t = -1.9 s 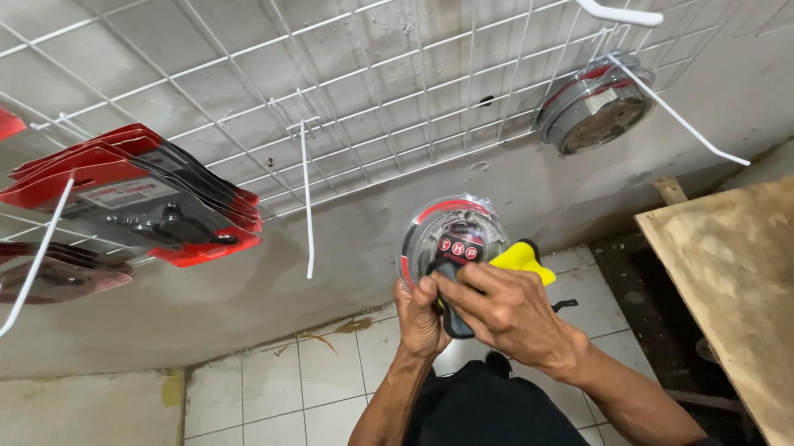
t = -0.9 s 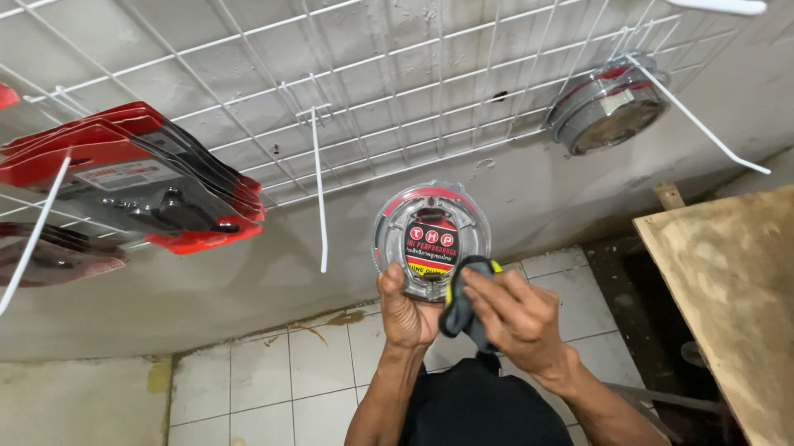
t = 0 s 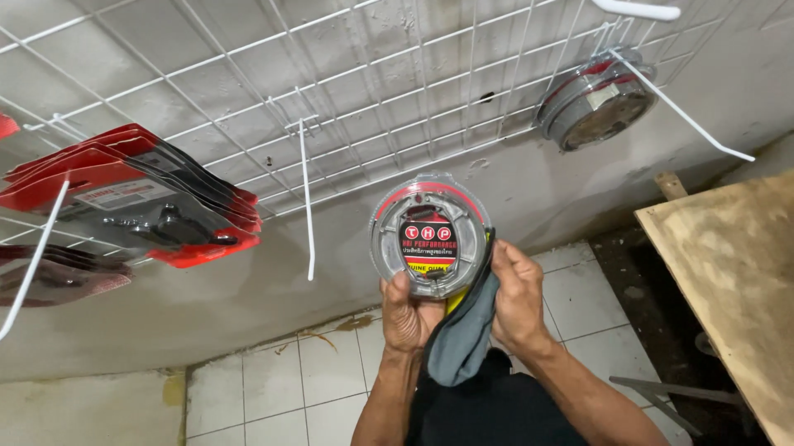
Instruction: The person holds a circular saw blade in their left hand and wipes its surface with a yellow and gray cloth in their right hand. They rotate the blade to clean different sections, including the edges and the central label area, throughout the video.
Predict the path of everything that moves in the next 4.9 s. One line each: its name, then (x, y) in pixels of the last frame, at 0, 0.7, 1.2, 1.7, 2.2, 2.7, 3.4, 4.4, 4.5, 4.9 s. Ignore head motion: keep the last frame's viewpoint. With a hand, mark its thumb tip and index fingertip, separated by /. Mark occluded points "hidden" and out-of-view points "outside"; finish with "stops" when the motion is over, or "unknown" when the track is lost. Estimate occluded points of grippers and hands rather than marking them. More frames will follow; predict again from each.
round clear plastic package with red THP label: (429, 235) (437, 241) (438, 253) (429, 253) (438, 267) (438, 264) (440, 258) (439, 264) (439, 266) (431, 268)
yellow and gray cloth: (465, 320) (463, 310) (497, 294) (498, 274) (482, 236) (493, 256) (474, 239) (491, 266) (485, 270) (471, 258)
left hand: (400, 274)/(414, 241) (410, 250)/(399, 220) (412, 261)/(399, 230) (424, 272)/(397, 244) (455, 285)/(430, 264) (458, 283)/(433, 261) (461, 283)/(438, 256) (457, 289)/(435, 261) stops
right hand: (497, 245)/(478, 254) (502, 248)/(479, 262) (497, 230)/(490, 248) (505, 231)/(496, 230) (456, 243)/(448, 229) (478, 230)/(472, 229) (462, 235)/(461, 237) (475, 244)/(468, 240) (475, 245)/(466, 241) (459, 252)/(451, 236)

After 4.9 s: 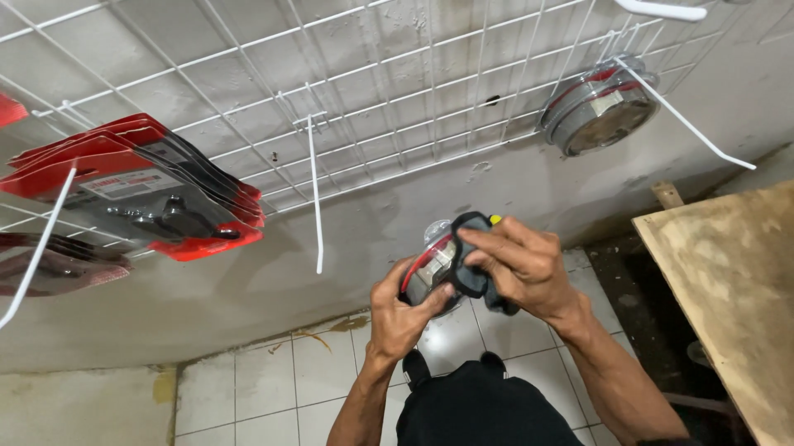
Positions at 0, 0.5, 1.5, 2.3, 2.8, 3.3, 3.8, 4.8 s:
round clear plastic package with red THP label: (437, 268) (420, 230) (438, 230) (409, 218) (443, 223) (454, 237) (451, 241) (436, 236)
yellow and gray cloth: (479, 259) (460, 343) (464, 272) (453, 330) (483, 314) (496, 308) (541, 236) (460, 296)
left hand: (456, 291)/(438, 262) (414, 254)/(392, 225) (421, 256)/(408, 235) (384, 247)/(377, 218) (408, 240)/(406, 215) (388, 230)/(425, 211) (412, 245)/(431, 212) (394, 244)/(419, 237)
right hand: (467, 253)/(460, 236) (464, 295)/(461, 303) (451, 272)/(440, 269) (458, 278)/(463, 295) (504, 235)/(486, 229) (513, 231)/(500, 230) (596, 197)/(604, 204) (445, 284)/(435, 268)

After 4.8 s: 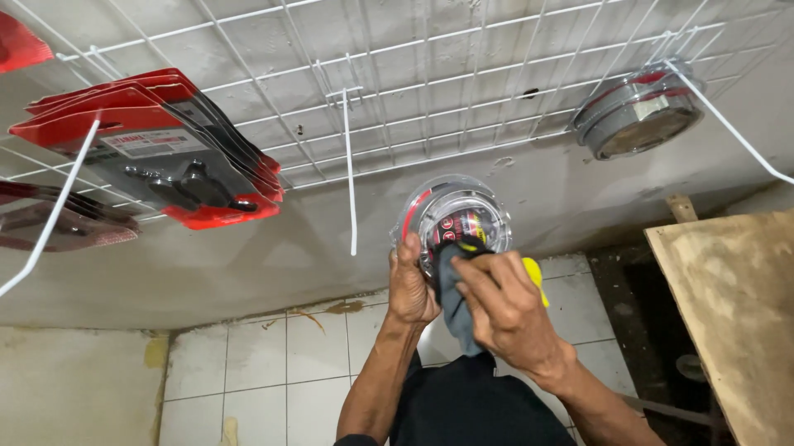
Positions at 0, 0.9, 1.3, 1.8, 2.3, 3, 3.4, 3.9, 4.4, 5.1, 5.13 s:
round clear plastic package with red THP label: (454, 225) (455, 230) (466, 233) (440, 219) (468, 223) (475, 239) (463, 236) (487, 242) (473, 252) stops
yellow and gray cloth: (476, 289) (502, 277) (490, 260) (516, 297) (512, 310) (493, 311) (531, 305) (487, 277) (504, 249) stops
left hand: (410, 229)/(436, 224) (411, 226)/(442, 218) (428, 230)/(455, 228) (380, 221)/(409, 196) (403, 219)/(437, 197) (454, 256)/(431, 192) (408, 232)/(449, 211) (414, 233)/(453, 214) (408, 241)/(446, 218) (402, 243)/(436, 215) (402, 242)/(436, 215)
right hand: (462, 276)/(453, 258) (484, 260)/(474, 247) (474, 238)/(463, 228) (527, 266)/(526, 257) (522, 264)/(511, 254) (502, 292)/(503, 276) (559, 283)/(559, 258) (461, 287)/(458, 261) (487, 262)/(483, 248) stops

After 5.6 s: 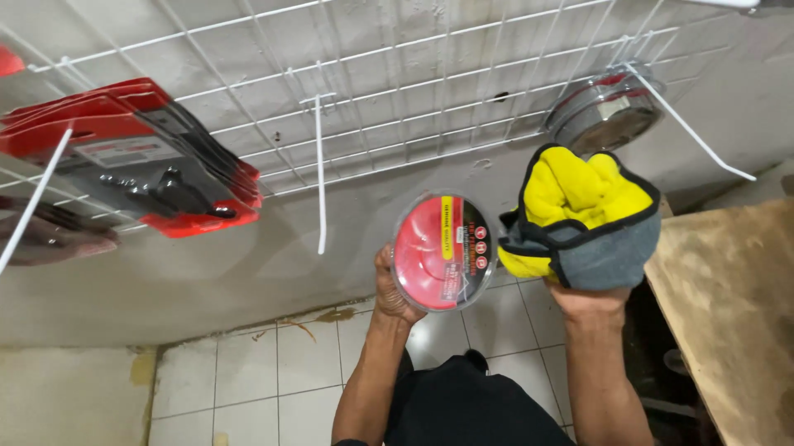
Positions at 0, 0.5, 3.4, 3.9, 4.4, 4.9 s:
round clear plastic package with red THP label: (444, 251) (405, 277) hidden (410, 287) (453, 262) (472, 248)
yellow and gray cloth: (583, 219) (561, 253) (513, 250) (524, 314) (503, 310) (493, 319)
left hand: (375, 254)/(408, 225) (355, 258)/(399, 224) unknown
right hand: (584, 213)/(574, 179) (579, 208)/(568, 186) (517, 252)/(507, 245) (516, 271)/(504, 267) (496, 294)/(486, 273) (524, 261)/(514, 262)

